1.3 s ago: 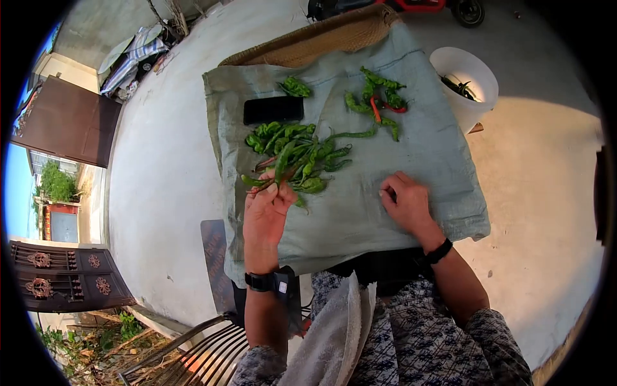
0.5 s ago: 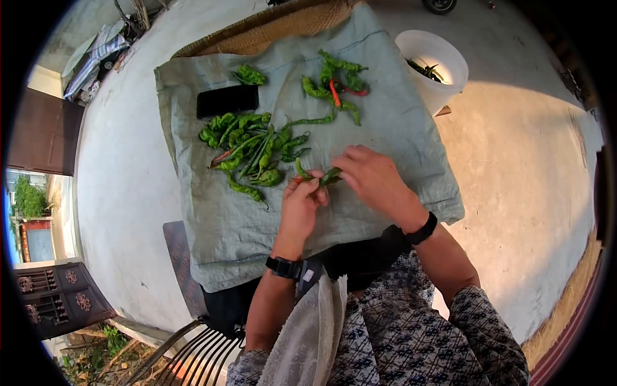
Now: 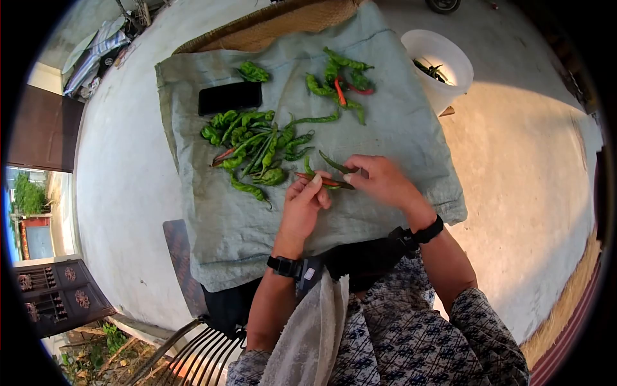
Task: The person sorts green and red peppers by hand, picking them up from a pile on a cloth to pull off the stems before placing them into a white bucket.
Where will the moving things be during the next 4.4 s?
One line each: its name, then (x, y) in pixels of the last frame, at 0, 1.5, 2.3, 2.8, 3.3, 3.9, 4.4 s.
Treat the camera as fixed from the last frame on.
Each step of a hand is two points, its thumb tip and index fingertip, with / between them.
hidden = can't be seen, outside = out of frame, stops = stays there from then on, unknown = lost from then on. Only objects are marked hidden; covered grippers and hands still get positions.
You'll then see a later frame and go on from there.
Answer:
bunch of slim green and reddish peppers: (330, 176) (332, 169) (349, 156) (348, 164) (439, 67) hidden hidden
left hand: (317, 177)/(326, 176) (322, 166)/(334, 175) (323, 169)/(327, 166) (325, 179)/(330, 175) (328, 179)/(334, 177) stops
right hand: (348, 177)/(348, 168) (332, 183)/(339, 170) (346, 166)/(353, 156) (341, 175)/(344, 169) (426, 79)/(428, 76) (523, 80)/(532, 45) unknown

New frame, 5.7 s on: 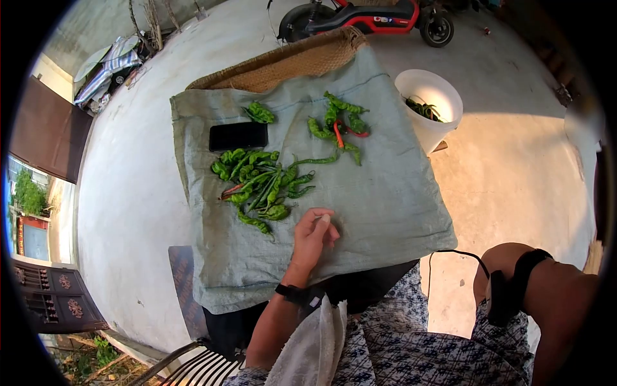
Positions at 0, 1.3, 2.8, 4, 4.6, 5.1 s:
white towel: (312, 345) (312, 345) (312, 351) hidden (458, 273) (424, 271)
left hand: (327, 216)/(333, 213) (324, 216)/(330, 214) (320, 309)/(337, 300) outside/(483, 380) (372, 382)/(421, 354) (397, 347)/(435, 315)

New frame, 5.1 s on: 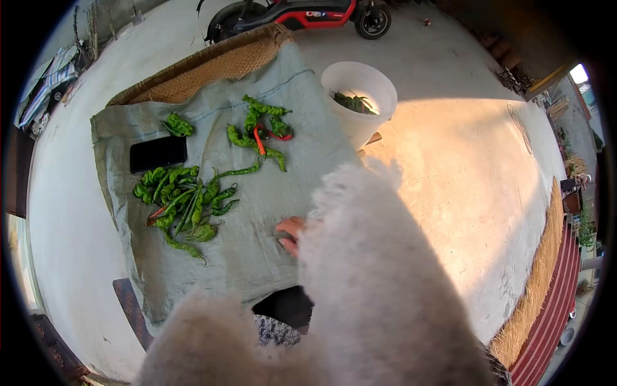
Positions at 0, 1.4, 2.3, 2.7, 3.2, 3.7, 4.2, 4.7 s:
white towel: (362, 299) (391, 327) (410, 327) (408, 337) (413, 328) (365, 331) (400, 321) (396, 338)
left hand: outside/(379, 356) (368, 379)/(411, 326) outside/(411, 355) outside outside outside unknown

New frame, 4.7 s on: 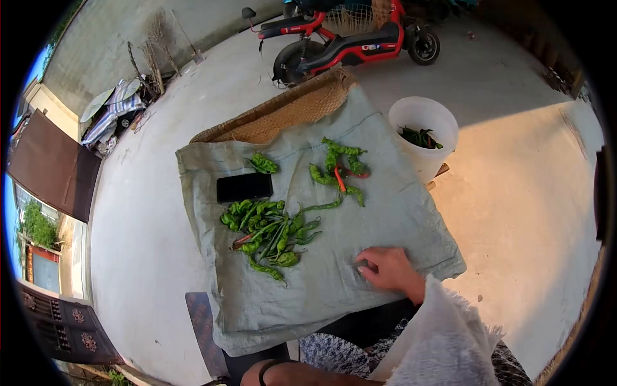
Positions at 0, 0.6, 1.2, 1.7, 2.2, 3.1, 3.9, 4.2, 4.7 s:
white towel: (443, 345) outside (322, 375) stops
bunch of thin dark green peppers: (273, 239) (273, 239) (273, 239) (279, 246) (298, 259) (354, 260) (363, 253) (365, 252) (374, 247)
plump green pepper: (287, 259) (287, 259) (287, 259) (287, 259) (287, 259) (287, 259) (293, 265) (289, 254) (354, 246)
left hand: outside (369, 359)/(393, 344) (275, 255)/(264, 244) (280, 257)/(269, 244) (304, 253)/(303, 254) (356, 254)/(349, 255) (292, 276)/(284, 268) (289, 267)/(289, 263) (347, 261)/(344, 254)
right hand: (363, 270)/(362, 263) (363, 270)/(361, 261) (363, 268)/(363, 260) (364, 267)/(363, 261) (363, 266)/(363, 258) (365, 273)/(360, 254) (364, 267)/(365, 254) (364, 264)/(364, 253) (369, 251)/(366, 243)

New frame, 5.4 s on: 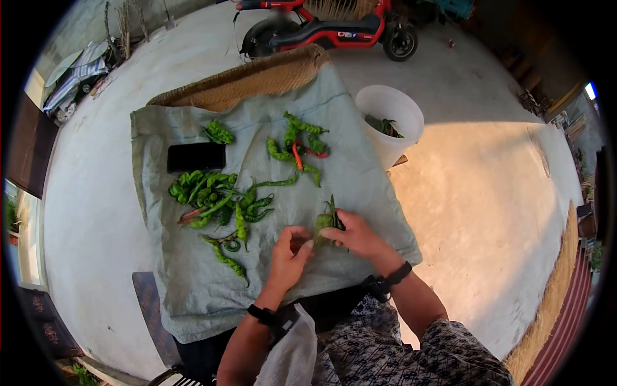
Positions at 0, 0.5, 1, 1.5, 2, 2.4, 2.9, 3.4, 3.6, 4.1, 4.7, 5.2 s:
bunch of thin dark green peppers: (336, 220) (409, 100) hidden hidden hidden hidden hidden hidden hidden hidden hidden hidden
plump green pepper: (324, 228) (395, 98) hidden hidden hidden hidden hidden hidden hidden hidden hidden hidden
sprig with a light green pepper and a curled dark pepper: (237, 230) (237, 230) (237, 230) (237, 230) (238, 231) (240, 237) (260, 217) (304, 227) (305, 227) (303, 217) (310, 220) (309, 223)
left hand: (312, 244)/(306, 234) (310, 243)/(308, 237) (310, 243)/(310, 238) (293, 246)/(292, 240) (231, 250)/(226, 232) (233, 253)/(227, 242) (257, 240)/(250, 229) (303, 245)/(299, 235) (304, 248)/(300, 237) (296, 243)/(289, 236) (298, 232)/(298, 219) (306, 236)/(300, 224)
right hand: (323, 231)/(327, 226) (401, 96)/(405, 97) (336, 192)/(333, 182) (312, 231)/(311, 222) (311, 230)/(313, 223) (311, 229)/(313, 223) (310, 230)/(312, 224) (312, 229)/(310, 217) (317, 233)/(309, 217) (320, 219)/(318, 214) (322, 218)/(315, 211) (309, 235)/(313, 217)

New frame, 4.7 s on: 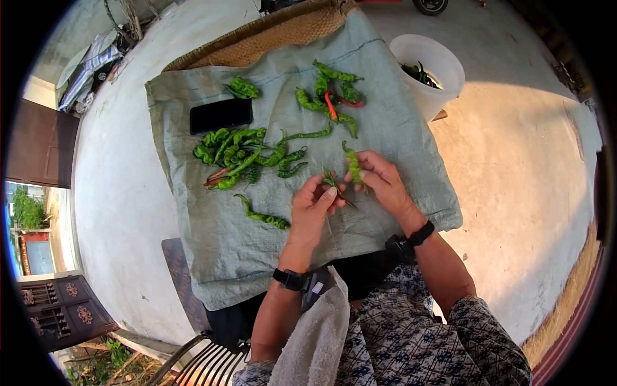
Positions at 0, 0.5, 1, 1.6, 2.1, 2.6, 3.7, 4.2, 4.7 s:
sprig with a light green pepper and a curled dark pepper: (346, 175) (345, 178) (353, 180) (354, 179) (360, 163) (438, 48) hidden hidden hidden
long wrinkled green pepper: (263, 217) (263, 217) (263, 217) (263, 217) (263, 217) (263, 217) (263, 217) (263, 221) (311, 212)
left hand: (333, 188)/(333, 174) (342, 192)/(336, 179) (345, 199)/(339, 183) (344, 194)/(339, 194) (343, 194)/(343, 194) (343, 194)/(343, 194) (334, 206)/(335, 198) (255, 225)/(258, 207) (302, 203)/(310, 191)
right hand: (360, 173)/(351, 164) (345, 191)/(349, 172) (349, 184)/(355, 176) (349, 192)/(348, 175) (355, 177)/(351, 166) (433, 60)/(430, 50) (345, 189)/(338, 179) (343, 193)/(337, 182) (335, 203)/(338, 192)

